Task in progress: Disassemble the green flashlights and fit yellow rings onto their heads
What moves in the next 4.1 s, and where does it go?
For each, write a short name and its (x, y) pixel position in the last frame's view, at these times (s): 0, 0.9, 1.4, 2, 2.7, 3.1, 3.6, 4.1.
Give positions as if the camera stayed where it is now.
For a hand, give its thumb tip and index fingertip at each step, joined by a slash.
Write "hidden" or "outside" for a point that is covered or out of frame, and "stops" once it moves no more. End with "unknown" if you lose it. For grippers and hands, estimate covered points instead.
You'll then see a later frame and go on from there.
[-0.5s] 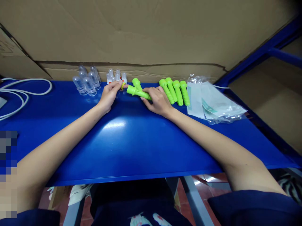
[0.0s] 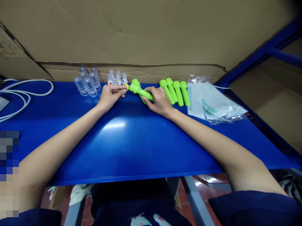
green flashlight: (143, 93) (142, 94) (143, 94) (142, 98) (146, 107) (147, 110) (147, 111) (149, 115)
yellow ring: (127, 87) (128, 90) (128, 89) (127, 93) (130, 97) (131, 101) (132, 102) (134, 103)
left hand: (128, 90)/(128, 87) (131, 90)/(131, 89) (133, 92)/(130, 89) (131, 96)/(127, 93) (132, 100)/(123, 85) (134, 103)/(123, 76) (135, 104)/(127, 75) (136, 106)/(131, 78)
right hand: (143, 97)/(142, 93) (142, 100)/(140, 93) (142, 101)/(140, 90) (142, 103)/(137, 92) (139, 108)/(135, 95) (139, 110)/(135, 100) (140, 112)/(135, 100) (139, 114)/(131, 101)

